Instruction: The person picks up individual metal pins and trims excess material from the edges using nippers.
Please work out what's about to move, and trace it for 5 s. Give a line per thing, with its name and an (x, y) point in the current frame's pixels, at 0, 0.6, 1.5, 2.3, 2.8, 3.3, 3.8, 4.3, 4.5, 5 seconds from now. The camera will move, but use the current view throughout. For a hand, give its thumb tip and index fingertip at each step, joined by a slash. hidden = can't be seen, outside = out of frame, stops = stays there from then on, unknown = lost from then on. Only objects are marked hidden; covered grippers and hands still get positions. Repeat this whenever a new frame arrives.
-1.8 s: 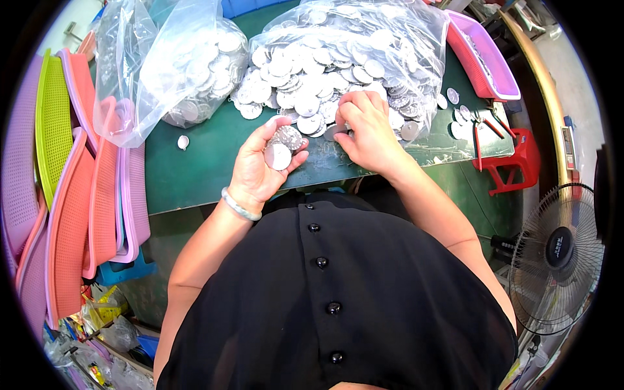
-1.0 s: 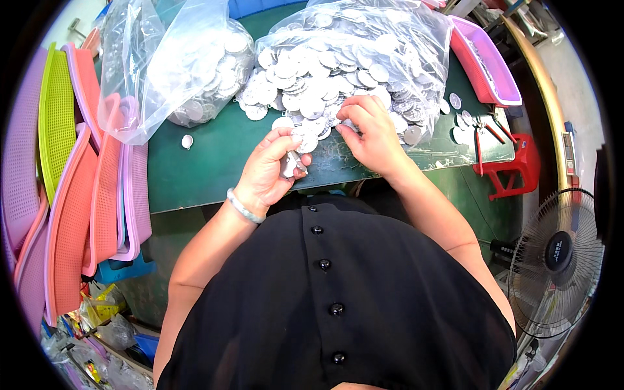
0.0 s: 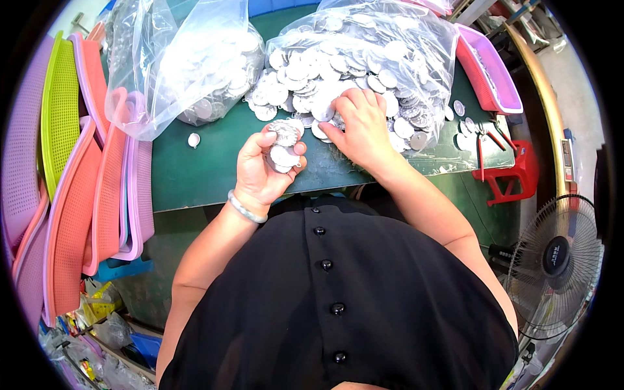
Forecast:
handful of round silver pins: (284, 146) (287, 145) (295, 150) (304, 148) (298, 143) (309, 148) (296, 159) (129, 47) (152, 10) hidden
round silver pin: hidden hidden hidden hidden hidden (341, 106) (318, 1) hidden hidden hidden
left hand: (271, 130)/(286, 130) (282, 130)/(289, 116) (295, 129)/(300, 122) (308, 118)/(310, 116) (299, 124)/(302, 116) (312, 124)/(315, 115) (304, 139)/(304, 129) (154, 17)/outside outside (246, 92)/(252, 71)
right hand: (328, 125)/(338, 110) (350, 98)/(347, 104) (337, 104)/(337, 89) (346, 114)/(346, 100) (349, 115)/(354, 111) (350, 105)/(345, 107) (336, 0)/(334, 11) (349, 42)/(336, 39) (360, 97)/(349, 91) (321, 77)/(294, 61)

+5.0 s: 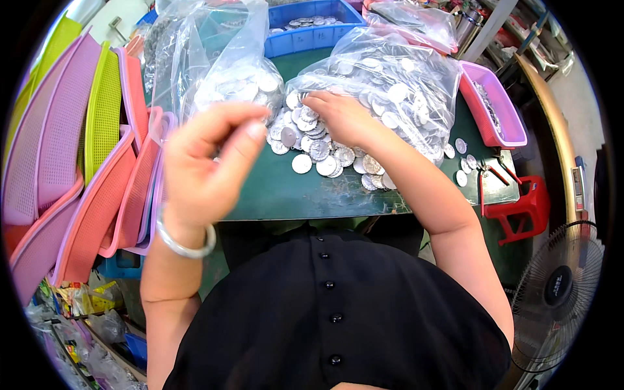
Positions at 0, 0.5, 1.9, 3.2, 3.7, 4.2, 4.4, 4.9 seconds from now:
red-handled nippers: (487, 175) (487, 175) (487, 175) (487, 182) (500, 175) (411, 195) (399, 194) (391, 194)
round silver pin: hidden hidden (309, 180) (370, 174) (366, 172) (364, 178) (356, 180) (352, 181)
left hand: (257, 129)/(262, 114) (295, 159)/(303, 155) (319, 155)/(324, 159) (373, 171)/(374, 173) (373, 169)/(373, 172) (373, 176)/(375, 175) (365, 177)/(367, 175) (362, 178)/(364, 177)
right hand: (330, 118)/(308, 102) (323, 117)/(311, 99) (417, 180)/(420, 170) (486, 192)/(493, 175) (494, 185)/(502, 175) (406, 212)/(412, 185) (396, 210)/(400, 183) (391, 209)/(393, 184)

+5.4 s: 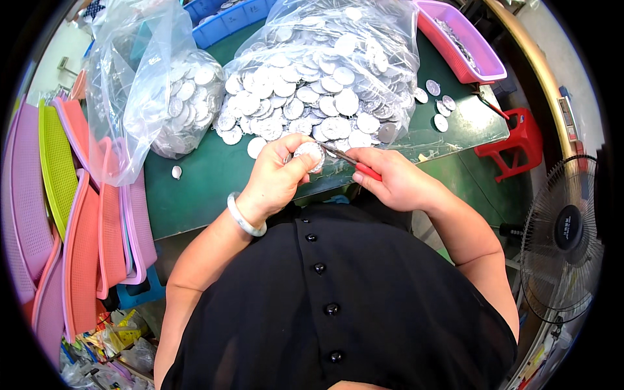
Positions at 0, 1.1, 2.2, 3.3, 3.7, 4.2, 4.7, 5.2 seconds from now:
red-handled nippers: (352, 162) (466, 129) (463, 110) stops
round silver pin: hidden hidden hidden (342, 100) (273, 62) hidden hidden hidden
left hand: (319, 154)/(322, 152) outside (338, 100)/(337, 90) (333, 107)/(333, 102) (266, 142)/(265, 141) (235, 151)/(240, 149) (234, 147)/(241, 141) (235, 145)/(234, 143)
right hand: (357, 176)/(348, 157) (455, 139)/(461, 120) (453, 114)/(468, 97) (353, 106)/(347, 99) (285, 48)/(278, 48) (243, 89)/(233, 86) (258, 103)/(250, 96) (251, 104)/(237, 89)

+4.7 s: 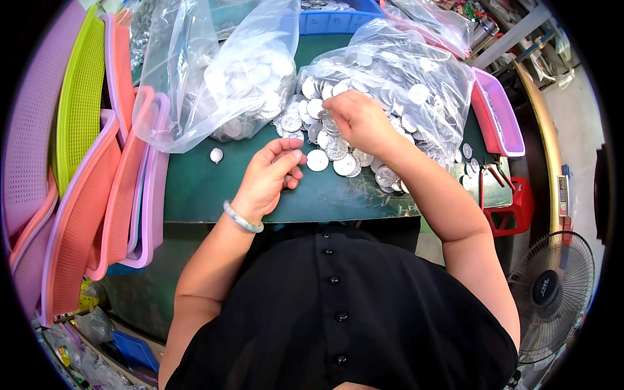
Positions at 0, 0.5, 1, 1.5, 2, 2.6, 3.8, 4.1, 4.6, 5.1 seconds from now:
red-handled nippers: (487, 175) (487, 175) (487, 175) (487, 175) (487, 175) (488, 176) (435, 218) (431, 216) stops
round silver pin: hidden (306, 150) (304, 150) (300, 155) (315, 163) (357, 186) (399, 190) (392, 187) (392, 189) (389, 193)
left hand: (296, 151)/(302, 148) (299, 150)/(298, 148) (296, 155)/(293, 153) (295, 157)/(292, 158) (311, 169)/(305, 164) (360, 187)/(360, 180) (407, 192)/(405, 183) (401, 190)/(399, 181) (400, 191)/(398, 182) (394, 194)/(393, 185)
right hand: (331, 117)/(326, 107) (320, 114)/(312, 94) (328, 98)/(320, 84) outside (330, 159)/(320, 139) (476, 187)/(493, 169) (421, 235)/(428, 211) (415, 233)/(421, 211) (411, 230)/(418, 212) (409, 232)/(412, 217)

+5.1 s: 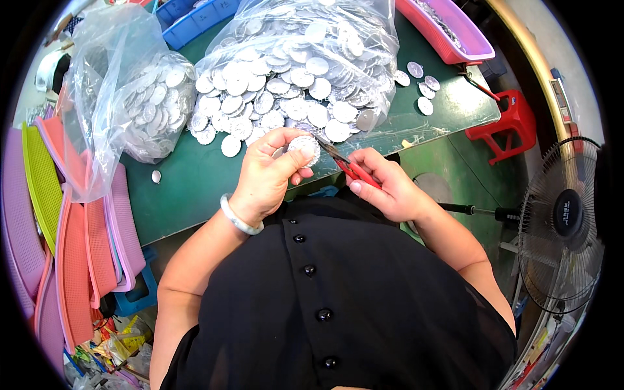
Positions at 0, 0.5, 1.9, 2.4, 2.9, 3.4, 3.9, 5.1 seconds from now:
red-handled nippers: (348, 166) (412, 115) (194, 183) stops
round silver pin: (304, 151) (289, 154) hidden hidden hidden hidden hidden hidden
handful of round silver pins: hidden hidden hidden hidden (210, 187) (215, 176) (213, 167) (217, 160)
left hand: (308, 151)/(308, 140) (293, 152)/(290, 148) (217, 177)/(222, 169) (190, 167)/(195, 160) (209, 165)/(215, 159) (213, 153)/(221, 142) (208, 146)/(211, 140) (208, 149)/(213, 137)
right hand: (352, 187)/(352, 168) (405, 134)/(411, 109) (248, 126)/(247, 111) (255, 160)/(264, 155) (238, 114)/(249, 104) (244, 88)/(250, 90) (238, 120)/(241, 120) (252, 90)/(252, 73)

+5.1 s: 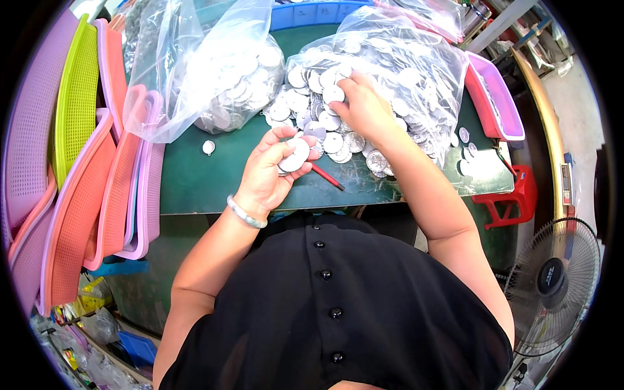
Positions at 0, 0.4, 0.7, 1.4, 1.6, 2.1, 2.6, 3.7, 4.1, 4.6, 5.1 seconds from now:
red-handled nippers: (318, 171) (318, 171) (318, 171) (318, 171) (318, 171) (318, 171) (271, 173) (326, 173) (325, 177) stops
handful of round silver pins: (293, 156) (304, 158) (299, 158) (295, 166) (277, 179) (244, 191) (263, 199) (280, 174) (279, 174) (281, 174) (282, 180)
left hand: (291, 142)/(297, 132) (300, 137)/(309, 127) (296, 139)/(307, 130) (298, 142)/(300, 137) (283, 150)/(284, 147) (250, 185)/(248, 186) (267, 195)/(270, 193) (287, 169)/(288, 164) (287, 168)/(289, 164) (290, 168)/(292, 162) (293, 173)/(295, 174)
right hand: (337, 103)/(343, 88) (320, 147)/(318, 140) (339, 116)/(339, 107) (329, 126)/(323, 130) (316, 152)/(315, 152) (321, 173)/(322, 167) (303, 190)/(305, 181) (329, 184)/(338, 170) (329, 184)/(338, 172) stops

